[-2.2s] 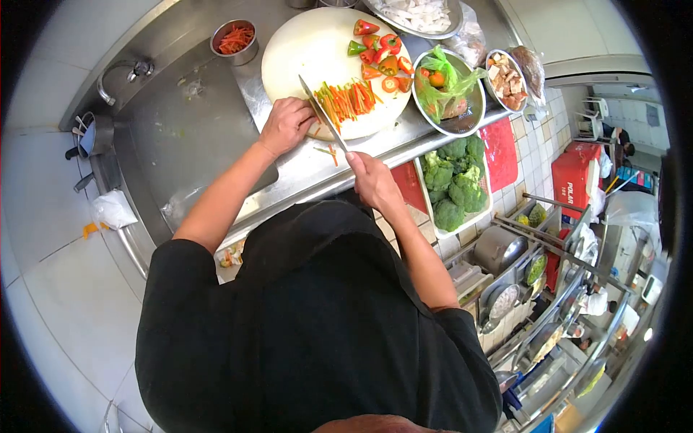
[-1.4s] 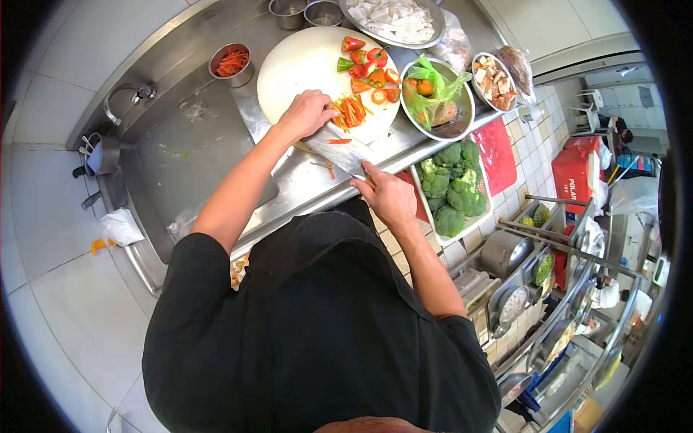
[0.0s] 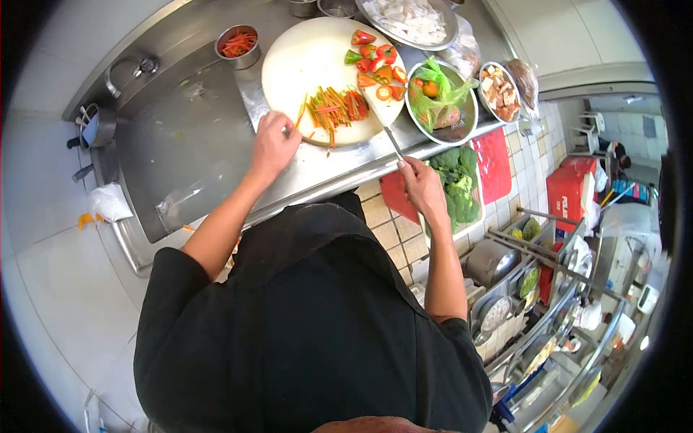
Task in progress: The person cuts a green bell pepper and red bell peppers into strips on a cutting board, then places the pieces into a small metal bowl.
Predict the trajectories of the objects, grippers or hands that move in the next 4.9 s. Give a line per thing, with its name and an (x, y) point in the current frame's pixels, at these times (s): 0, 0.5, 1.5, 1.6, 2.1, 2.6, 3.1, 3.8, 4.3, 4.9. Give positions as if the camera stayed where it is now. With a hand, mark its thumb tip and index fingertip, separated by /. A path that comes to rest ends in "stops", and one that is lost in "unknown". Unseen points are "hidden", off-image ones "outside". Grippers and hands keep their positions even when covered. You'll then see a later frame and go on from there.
cleaver with wooden handle: (383, 126) (375, 144) (271, 59) (258, 55) (332, 66) (377, 157) (307, 117) (337, 99) (345, 118) (380, 147)
bunch of thin pepper strips: (337, 108) (343, 98) (243, 19) (237, 22) (242, 33) (236, 41) stops
left hand: (298, 131)/(289, 125) (362, 107)/(341, 85) (254, 24)/(246, 12) (245, 26)/(237, 15) (248, 35)/(243, 30) (336, 107)/(327, 84) (295, 78)/(290, 58) (279, 102)/(264, 103) (237, 38)/(228, 32) (345, 48)/(353, 39)
right hand: (403, 162)/(402, 166) (400, 164)/(391, 187) (297, 63)/(301, 94) (283, 57)/(285, 84) (371, 85)/(367, 116) (396, 187)/(388, 197) (323, 140)/(325, 152) (352, 138)/(349, 142) (359, 158)/(358, 156) (391, 188)/(388, 189)

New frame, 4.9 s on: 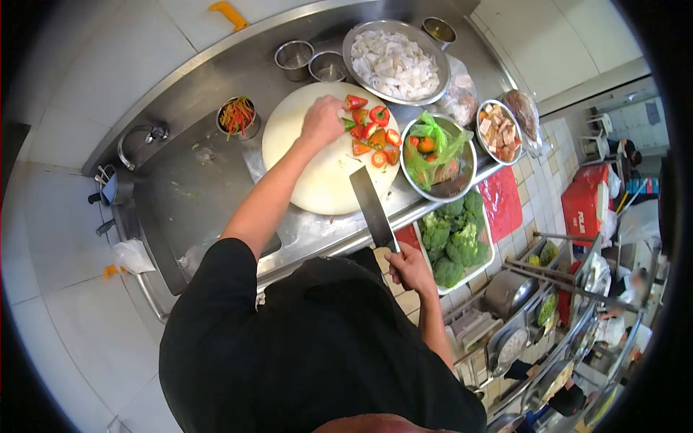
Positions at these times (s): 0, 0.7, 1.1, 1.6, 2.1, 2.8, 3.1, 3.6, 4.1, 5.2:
cleaver with wooden handle: (376, 216) (379, 208) (376, 203) (382, 222) (375, 222) (349, 210) (352, 218) (338, 211) (343, 217) (342, 225)
small steel cup: (295, 61) (274, 59) (290, 80) (299, 91) stops
green pepper piece: (349, 124) (349, 124) (349, 124) (349, 125) (331, 171) (328, 194) (326, 189) (318, 195) (318, 196) (331, 159)
left hand: (337, 119)/(344, 107) (259, 62)/(269, 69) (277, 83)/(276, 93) (346, 138)/(349, 121) (329, 179)/(331, 167) (325, 194)/(323, 188) (329, 194)/(324, 188) (309, 195)/(307, 189) (306, 197)/(304, 194) (330, 166)/(331, 157)
right hand: (386, 256)/(385, 255) (400, 243)/(404, 249) (398, 239)/(398, 241) (394, 260)/(393, 248) (384, 253)/(387, 250) (361, 243)/(369, 243) (364, 246)/(370, 244) (357, 242)/(364, 240) (359, 244)/(369, 245) (354, 248)/(361, 244)

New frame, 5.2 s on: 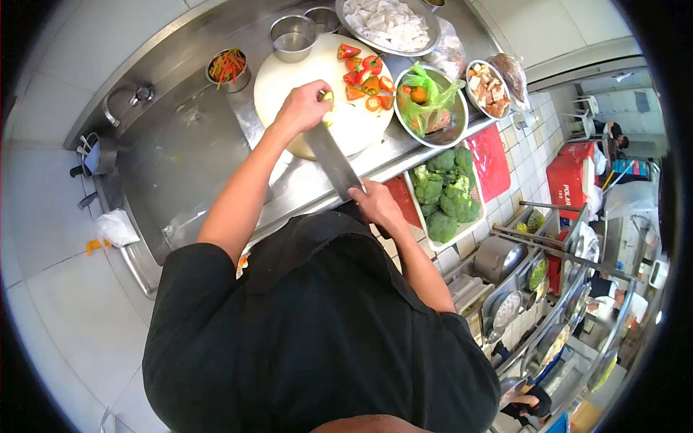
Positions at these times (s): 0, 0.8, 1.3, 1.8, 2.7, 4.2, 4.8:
cleaver with wooden handle: (338, 168) (322, 151) (327, 157) (367, 161) (386, 134) (347, 148) (342, 159)
green pepper piece: (327, 99) (308, 138) (304, 142) (334, 122) (285, 40) stops
orange-red pepper piece: (354, 94) (354, 94) (354, 94) (354, 94) (354, 94) (322, 136) (322, 138)
left hand: (327, 104)/(328, 96) (301, 137)/(298, 135) (294, 142)/(292, 142) (337, 131)/(327, 109) (331, 74)/(326, 61) (323, 141)/(317, 129) (321, 138)/(319, 134)
right hand: (352, 190)/(358, 188) (341, 180)/(350, 183) (344, 188)/(352, 189) (372, 183)/(375, 192) (389, 164)/(388, 170) (361, 179)/(370, 184) (356, 188)/(364, 189)

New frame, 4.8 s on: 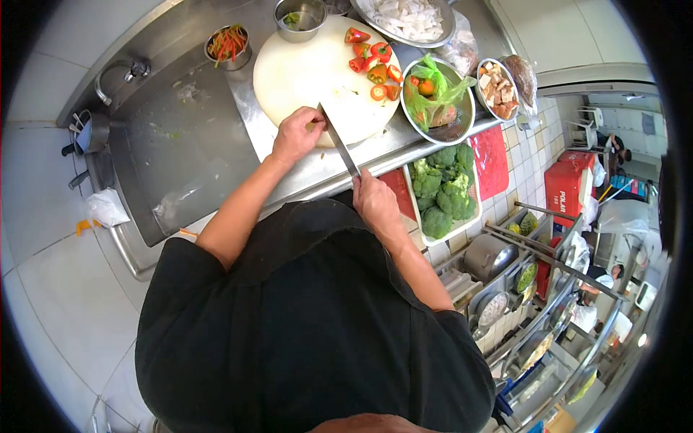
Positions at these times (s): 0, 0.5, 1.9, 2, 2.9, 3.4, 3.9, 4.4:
cleaver with wooden handle: (342, 148) (342, 144) (337, 132) (362, 129) (329, 135) (322, 135) (327, 141) (338, 134)
orange-red pepper piece: (323, 124) (302, 118) (309, 115) (326, 119) (302, 119) (318, 108) (321, 106) hidden
left hand: (321, 125)/(320, 121) (290, 122)/(295, 114) (309, 129)/(308, 121) (325, 123)/(329, 110) (298, 123)/(292, 116) (299, 132)/(300, 125) (294, 130)/(296, 119) (320, 101)/(317, 83)
right hand: (355, 180)/(362, 182) (356, 174)/(364, 178) (352, 161)/(361, 165) (370, 162)/(375, 165) (343, 167)/(353, 171) (338, 162)/(348, 165) (344, 166)/(352, 173) (340, 156)/(345, 165)

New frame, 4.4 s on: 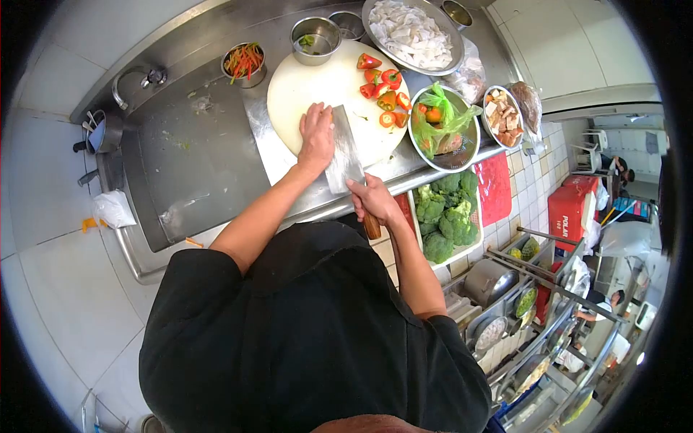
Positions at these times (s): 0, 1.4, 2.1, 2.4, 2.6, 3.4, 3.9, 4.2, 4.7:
cleaver with wooden handle: (346, 159) (363, 170) (340, 150) (356, 168) (355, 163) (340, 161) (342, 165) (334, 169) (330, 180)
large red pepper piece: (368, 62) (325, 140) (325, 144) (323, 139) (319, 147) stops
left hand: (331, 126)/(329, 108) (316, 151)/(323, 127) (323, 139)/(319, 132) (329, 144)/(327, 132) (314, 160)/(314, 153) (312, 160)/(314, 154) (310, 158)/(310, 152) (314, 160)/(313, 154) (341, 134)/(347, 129)
right hand: (347, 181)/(351, 189) (371, 201)/(376, 204) (354, 185)/(363, 186) (365, 197)/(367, 201) (365, 191)/(372, 194) (355, 191)/(363, 194) (357, 194)/(365, 197) (350, 200)/(359, 204) (343, 198)/(351, 199)

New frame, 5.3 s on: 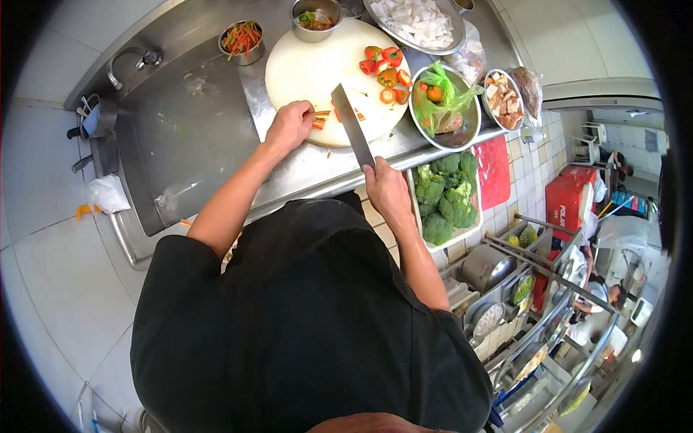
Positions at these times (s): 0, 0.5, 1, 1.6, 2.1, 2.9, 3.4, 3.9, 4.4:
cleaver with wooden handle: (355, 134) (345, 144) (331, 145) (328, 142) (384, 151) (352, 130) (396, 112) (393, 159) (392, 158)
large red pepper piece: (321, 119) (317, 121) (314, 124) (322, 115) (345, 112) (340, 85) (319, 17) stops
left hand: (312, 117)/(311, 115) (309, 118)/(306, 117) (310, 127)/(305, 128) (301, 124)/(301, 122) (339, 120)/(334, 103) (346, 82)/(346, 78) (353, 44)/(351, 39) (351, 97)/(353, 93) (367, 44)/(367, 29)
right hand: (367, 167)/(375, 171) (360, 174)/(368, 177) (343, 175)/(351, 177) (347, 172)/(358, 176) (385, 174)/(385, 185) (353, 151)/(359, 160) (397, 141)/(397, 148) (394, 188)/(395, 197) (393, 185)/(393, 190)

